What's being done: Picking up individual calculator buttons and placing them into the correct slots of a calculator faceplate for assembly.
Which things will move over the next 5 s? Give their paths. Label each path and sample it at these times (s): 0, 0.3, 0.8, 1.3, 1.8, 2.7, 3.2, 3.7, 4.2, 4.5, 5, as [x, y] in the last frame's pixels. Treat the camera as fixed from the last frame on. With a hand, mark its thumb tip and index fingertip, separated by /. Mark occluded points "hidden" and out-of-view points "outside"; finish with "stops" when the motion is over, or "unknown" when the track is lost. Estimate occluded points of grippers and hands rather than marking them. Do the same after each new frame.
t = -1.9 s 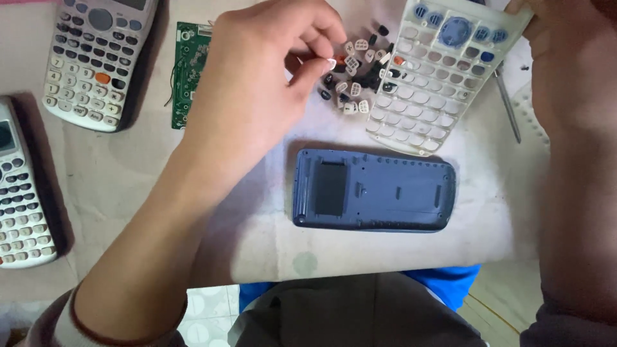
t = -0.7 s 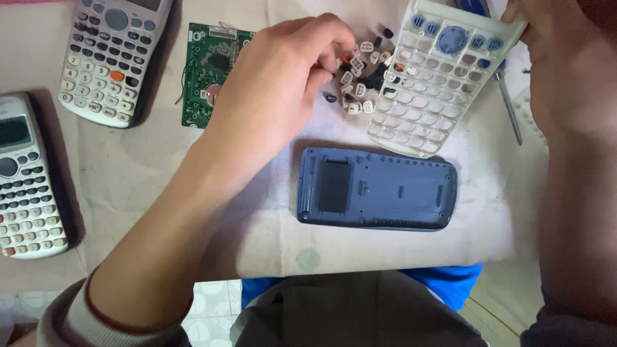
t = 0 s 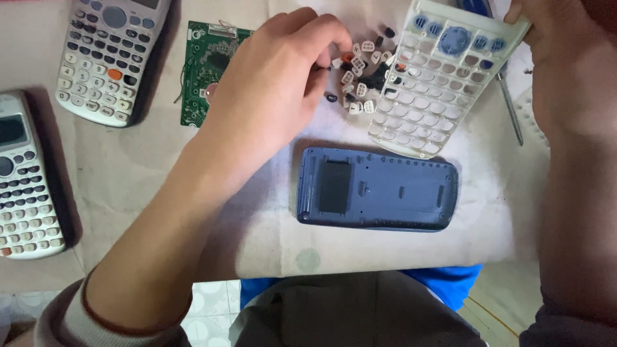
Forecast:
left hand: [314, 68]/[341, 54] [316, 71]/[346, 56] [329, 81]/[357, 52] [319, 66]/[344, 43] [321, 78]/[349, 40] [322, 71]/[342, 25] [332, 83]/[358, 37] [326, 78]/[360, 40] [331, 89]/[356, 35] [326, 82]/[357, 33] [327, 81]/[360, 38]
right hand: outside/[524, 20] outside/[522, 18] outside/[515, 15] outside/[519, 20] outside/[525, 17] [524, 4]/[527, 16] [525, 5]/[526, 13] outside/[524, 14] outside/[524, 12] outside/[523, 13] outside/[528, 12]

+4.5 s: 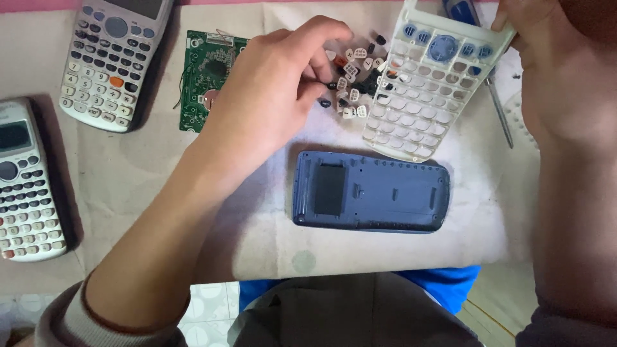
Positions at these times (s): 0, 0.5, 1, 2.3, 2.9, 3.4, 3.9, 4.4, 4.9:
white calculator faceplate: [434, 76] [433, 76] [433, 78] [433, 76] [442, 80] [447, 78] [451, 74] [452, 70] [452, 67]
silver calculator with one orange key: [112, 50] [112, 50] [112, 50] [112, 50] [112, 50] [112, 50] [124, 51] [119, 62] [217, 65]
left hand: [320, 88]/[348, 42] [320, 87]/[350, 46] [326, 85]/[353, 53] [330, 85]/[352, 47] [330, 69]/[346, 61] [340, 69]/[354, 58] [154, 85]/[77, 3] [170, 81]/[52, 15] [263, 114]/[152, 5]
right hand: outside/[505, 22] outside/[510, 21] outside/[509, 25] [507, 18]/[510, 24] [522, 3]/[514, 35] [520, 5]/[512, 33] [520, 4]/[521, 24] outside/[520, 23] outside/[523, 20]

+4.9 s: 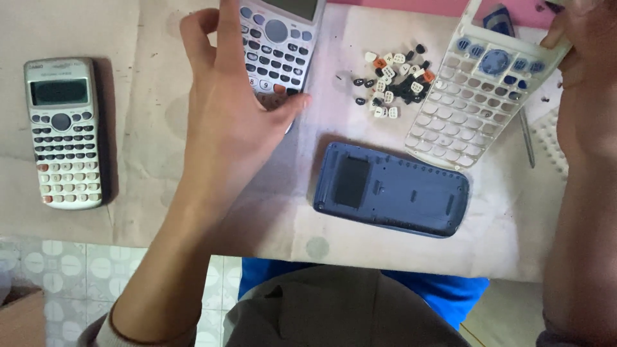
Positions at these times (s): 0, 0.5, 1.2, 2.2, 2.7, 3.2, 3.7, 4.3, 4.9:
white calculator faceplate: [484, 82] [487, 81] [486, 86] [484, 87] [455, 97] [410, 115] [394, 97] [389, 96] [388, 96]
silver calculator with one orange key: [272, 50] [259, 43] [158, 30] stops
silver calculator with two orange keys: [65, 133] [65, 133] [65, 133] [300, 53] [275, 52] stops
left hand: [306, 99]/outside [296, 105]/outside [124, 58]/[91, 58] [330, 54]/outside [379, 9]/[380, 2] [402, 52]/[413, 24] [379, 20]/[372, 36] [373, 19]/[370, 29] [372, 19]/[364, 34]
right hand: [578, 14]/[559, 45] [572, 27]/[563, 47] [573, 25]/[561, 45] [581, 3]/[564, 46] [523, 24]/[525, 46] [467, 64]/[464, 26] [483, 52]/[481, 57] [431, 85]/[435, 65] [428, 86]/[433, 61]

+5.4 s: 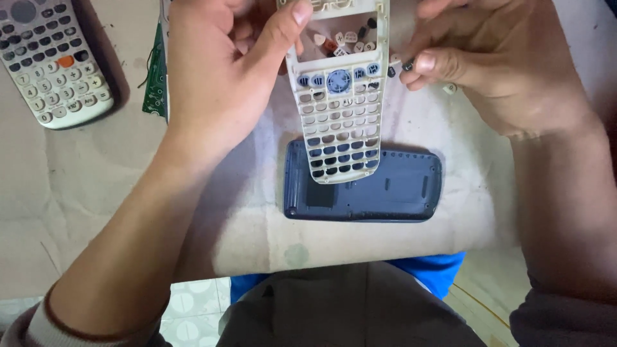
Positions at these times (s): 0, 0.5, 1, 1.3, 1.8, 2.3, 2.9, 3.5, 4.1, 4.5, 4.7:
white calculator faceplate: [339, 93] [336, 95] [340, 84] [380, 100] [395, 86] [378, 89] [381, 92] [399, 92] [403, 86] stops
left hand: [304, 3]/[306, 6] [299, 6]/[297, 1] [284, 12]/[288, 14] [325, 34]/[319, 31] [340, 50]/[336, 44] [345, 50]/[332, 57] [348, 53]/[334, 65] [306, 78]/[329, 35] [320, 52]/[314, 35] [323, 55]/[317, 8] [322, 62]/[313, 29]
right hand: [417, 66]/[415, 22] [417, 63]/[424, 19] [424, 53]/[407, 4] [421, 31]/[409, 29] [437, 17]/[420, 40] [412, 69]/[412, 51] [424, 60]/[411, 42] [459, 8]/[445, 27] [469, 0]/[458, 8] stops

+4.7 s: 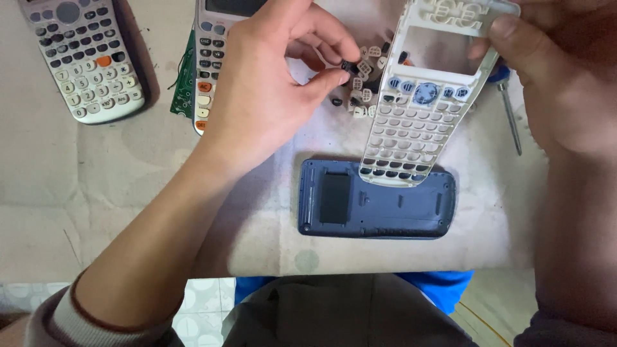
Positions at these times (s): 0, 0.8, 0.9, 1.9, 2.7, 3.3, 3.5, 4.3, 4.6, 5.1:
white calculator faceplate: [423, 100] [422, 102] [420, 102] [423, 101] [413, 111] [412, 109] [412, 110] [433, 95] [435, 94] [440, 92]
left hand: [349, 73]/[345, 42] [346, 63]/[346, 37] [344, 63]/[345, 37] [339, 66]/outside [348, 65]/outside [341, 76]/[350, 19] [338, 79]/[355, 13] [328, 66]/[386, 15] [328, 55]/[396, 15] [333, 43]/[402, 0]
right hand: [494, 20]/[484, 27] [493, 18]/[479, 25] [495, 19]/[479, 23] [492, 24]/[493, 0] [475, 31]/[473, 3] [475, 31]/[472, 10] [474, 33]/[471, 10] [511, 19]/[502, 21] [513, 19]/[505, 18] [521, 14]/[508, 16]

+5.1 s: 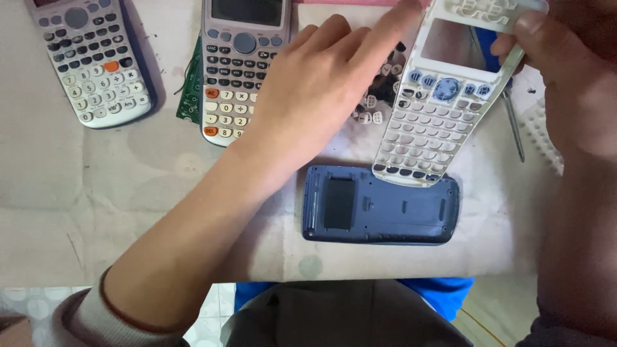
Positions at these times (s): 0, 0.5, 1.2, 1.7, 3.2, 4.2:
white calculator faceplate: [443, 96] [440, 98] [388, 134] [378, 134] [373, 103] [361, 96]
left hand: [339, 47]/[409, 6] [322, 64]/outside [377, 54]/[379, 53] [350, 44]/[361, 40] [323, 10]/[328, 16] [313, 2]/[315, 8]
right hand: [525, 21]/[512, 23] [518, 21]/[507, 28] [454, 37]/[439, 33] [381, 81]/[393, 47] [463, 38]/[465, 35] [440, 56]/[451, 35]

